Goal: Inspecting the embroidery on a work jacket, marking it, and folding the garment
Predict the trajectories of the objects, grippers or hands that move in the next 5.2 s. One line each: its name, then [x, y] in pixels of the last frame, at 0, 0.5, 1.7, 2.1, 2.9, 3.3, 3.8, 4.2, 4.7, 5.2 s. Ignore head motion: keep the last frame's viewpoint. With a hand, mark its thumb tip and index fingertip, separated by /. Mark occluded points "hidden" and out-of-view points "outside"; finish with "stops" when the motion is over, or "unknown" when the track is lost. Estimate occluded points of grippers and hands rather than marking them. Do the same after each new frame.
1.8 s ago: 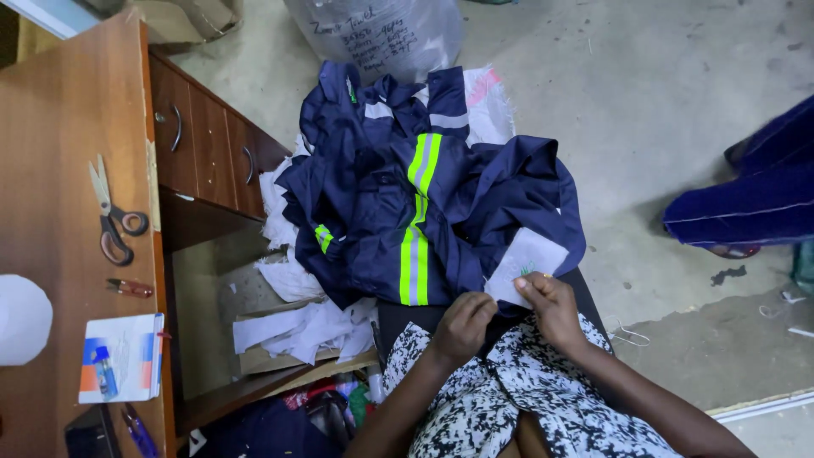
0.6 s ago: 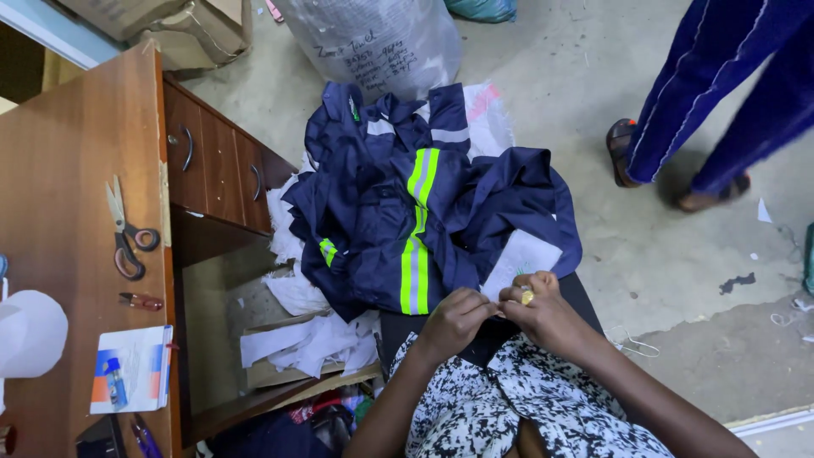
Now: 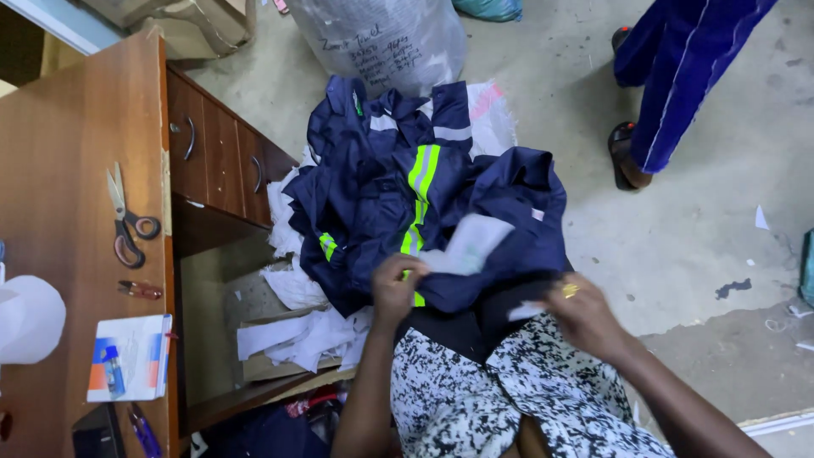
white embroidery backing sheet: [469, 247] [509, 258] [508, 266] [529, 259] [499, 278] [505, 269] [492, 258] [500, 256] [510, 263] [514, 265]
left hand: [430, 271]/[433, 275] [479, 288]/[479, 287] [469, 283]/[470, 286] [372, 281]/[384, 280] [458, 293]/[459, 303] [483, 306]/[490, 294] [455, 277]/[453, 287] [482, 292]/[476, 298] [455, 266]/[458, 277] [476, 271]/[495, 262]
right hand: [554, 305]/[547, 301] [528, 286]/[514, 282] [497, 299]/[490, 298] [524, 299]/[529, 305] [507, 284]/[503, 279] [494, 301]/[491, 299] [588, 254]/[588, 265] [489, 298]/[488, 296] [503, 299]/[496, 291] [514, 310]/[508, 305]

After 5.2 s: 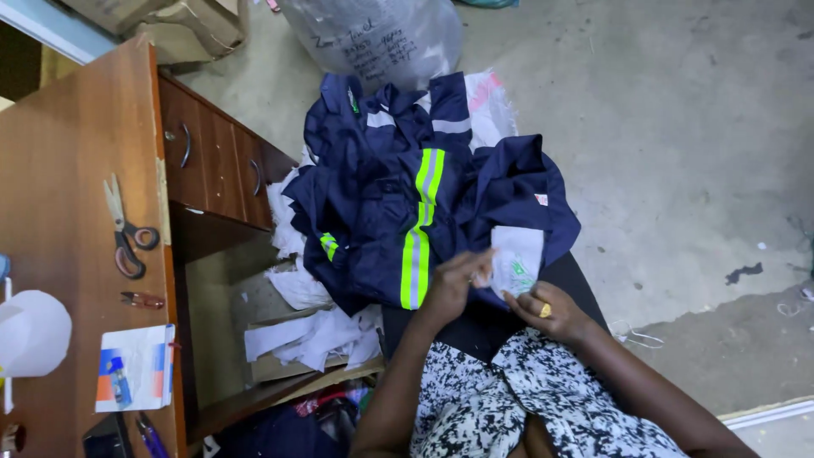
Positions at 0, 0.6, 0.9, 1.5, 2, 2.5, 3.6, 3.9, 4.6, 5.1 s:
white embroidery backing sheet: [515, 260] [510, 256] [508, 259] [507, 265] [501, 259] [502, 264] [507, 277] [508, 273] [500, 256] [503, 265]
left hand: [476, 267]/[496, 258] [494, 295]/[491, 296] [485, 279]/[482, 287] [425, 253]/[427, 255] [490, 302]/[478, 289] [437, 255]/[438, 265] [492, 251]/[493, 242] [498, 249]/[502, 234] [493, 263]/[497, 259] [494, 249]/[493, 255]
right hand: [516, 306]/[509, 300] [511, 307]/[505, 297] [509, 308]/[501, 299] [515, 315]/[519, 312] [498, 307]/[493, 297] [497, 311]/[499, 313] [506, 252]/[499, 237] [507, 254]/[504, 235] [517, 254]/[494, 242] [515, 239]/[509, 239]

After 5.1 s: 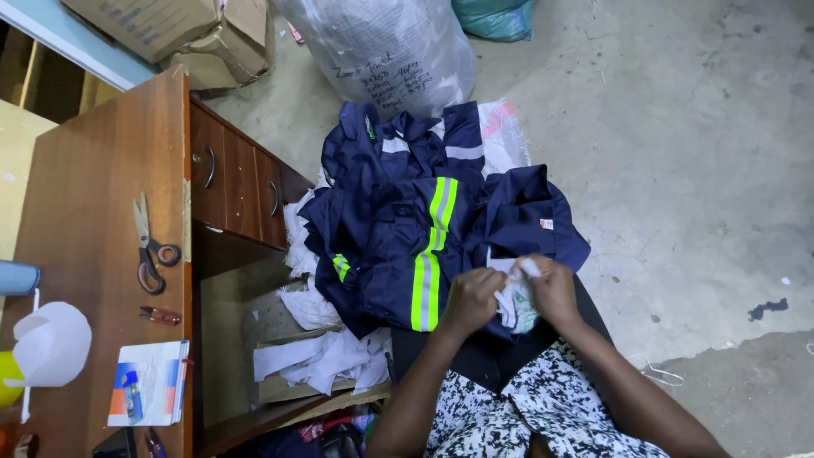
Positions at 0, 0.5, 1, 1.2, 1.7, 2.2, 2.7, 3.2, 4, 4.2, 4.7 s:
white embroidery backing sheet: [514, 294] [474, 258] [498, 267] [516, 263] [520, 260] [523, 264] [521, 266] [515, 269] [539, 256] [495, 296] [504, 295]
left hand: [504, 278]/[503, 284] [450, 276]/[442, 275] [465, 263]/[471, 271] [419, 266]/[420, 278] [503, 250]/[496, 254] [515, 251]/[513, 257] [509, 241]/[511, 249] [493, 242]/[496, 250] [368, 255]/[370, 257] [381, 251]/[379, 255] [489, 232]/[497, 229]
right hand: [526, 269]/[520, 268] [573, 267]/[574, 271] [501, 285]/[496, 276] [519, 285]/[513, 278] [520, 247]/[528, 235] [508, 245]/[508, 234] [513, 240]/[510, 245] [557, 228]/[549, 230] [538, 249]/[528, 242] [496, 277]/[493, 282] [508, 274]/[502, 277]

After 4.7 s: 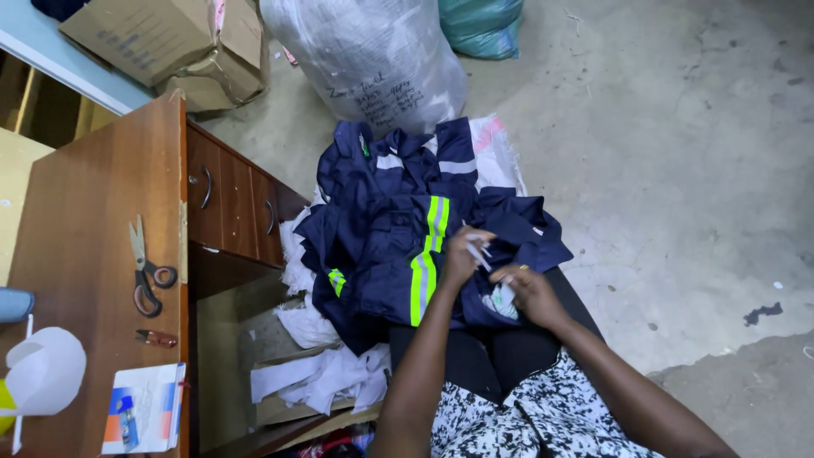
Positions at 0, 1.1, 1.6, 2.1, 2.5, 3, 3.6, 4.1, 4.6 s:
navy work jacket with neon yellow stripes: [432, 258] [406, 256] [421, 252] [448, 270] [452, 287] stops
left hand: [485, 239]/[493, 235] [356, 301]/[359, 292] [397, 318]/[400, 278] [323, 338]/[327, 315] [458, 336]/[459, 335] [533, 348]/[536, 346] [491, 290]/[490, 285] [495, 283]/[487, 282] [496, 290]/[492, 285]
right hand: [505, 279]/[499, 282] [454, 311]/[436, 289] [510, 322]/[495, 270] [617, 300]/[610, 291] [536, 343]/[531, 347] [567, 326]/[558, 311] [473, 215]/[496, 234] [509, 280]/[512, 264] [503, 283]/[501, 266]

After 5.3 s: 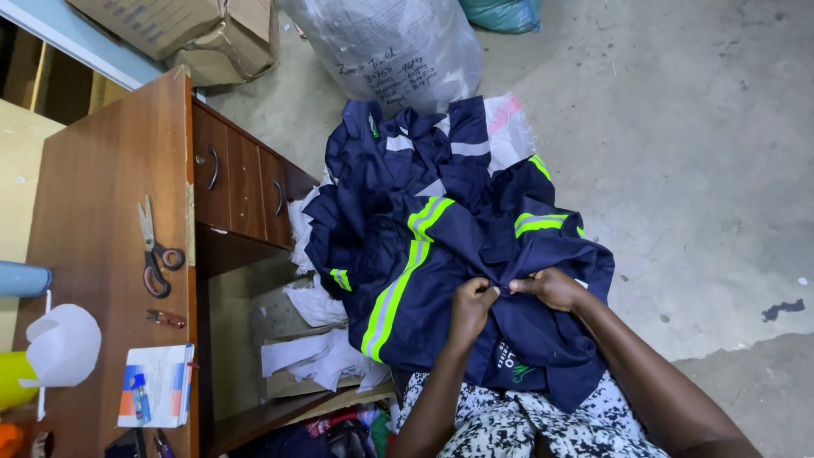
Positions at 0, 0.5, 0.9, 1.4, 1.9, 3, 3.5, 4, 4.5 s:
left hand: [498, 291]/[494, 287] [496, 293]/[493, 287] [492, 287]/[490, 285] [492, 285]/[494, 287] [500, 287]/[502, 292] [488, 287]/[500, 282] [493, 280]/[501, 268] [494, 276]/[500, 265] [497, 272]/[502, 266]
right hand: [510, 288]/[506, 274] [511, 289]/[518, 274] [502, 284]/[510, 272] [507, 295]/[521, 279] [504, 282]/[503, 275] [504, 261]/[515, 269] [509, 268]/[512, 276] [503, 271]/[514, 283] [505, 280]/[508, 287]

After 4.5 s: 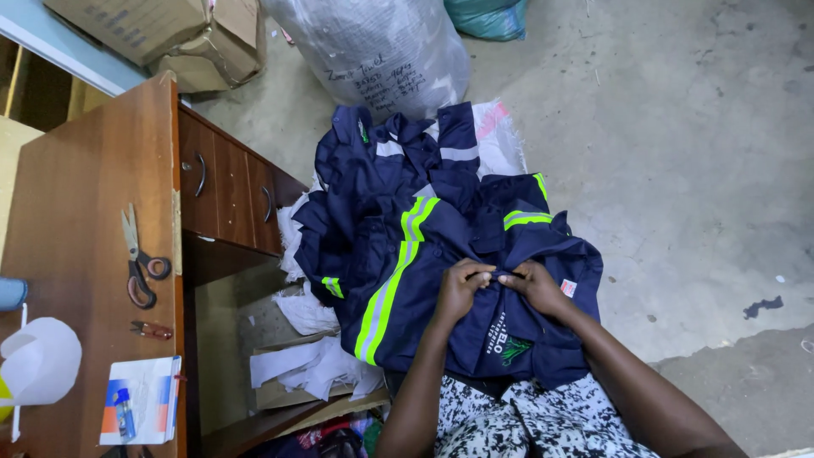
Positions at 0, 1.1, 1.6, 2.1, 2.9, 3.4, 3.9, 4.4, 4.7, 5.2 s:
navy work jacket with neon yellow stripes: [450, 284] [449, 286] [448, 285] [447, 285] [445, 287] [450, 285] [427, 272] [448, 282] [446, 274] [439, 261]
left hand: [490, 275]/[495, 268] [490, 284]/[485, 276] [483, 281]/[483, 268] [494, 285]/[486, 280] [486, 287]/[483, 275] [375, 269]/[348, 266] [417, 286]/[410, 278] [370, 318]/[383, 319] [351, 315]/[361, 315] [347, 308]/[357, 316]
right hand: [498, 282]/[501, 289] [498, 274]/[502, 280] [495, 270]/[505, 284] [495, 273]/[505, 286] [488, 289]/[483, 283] [533, 265]/[521, 257] [450, 249]/[450, 224] [407, 308]/[426, 296] [407, 326]/[416, 308] [394, 243]/[400, 237]

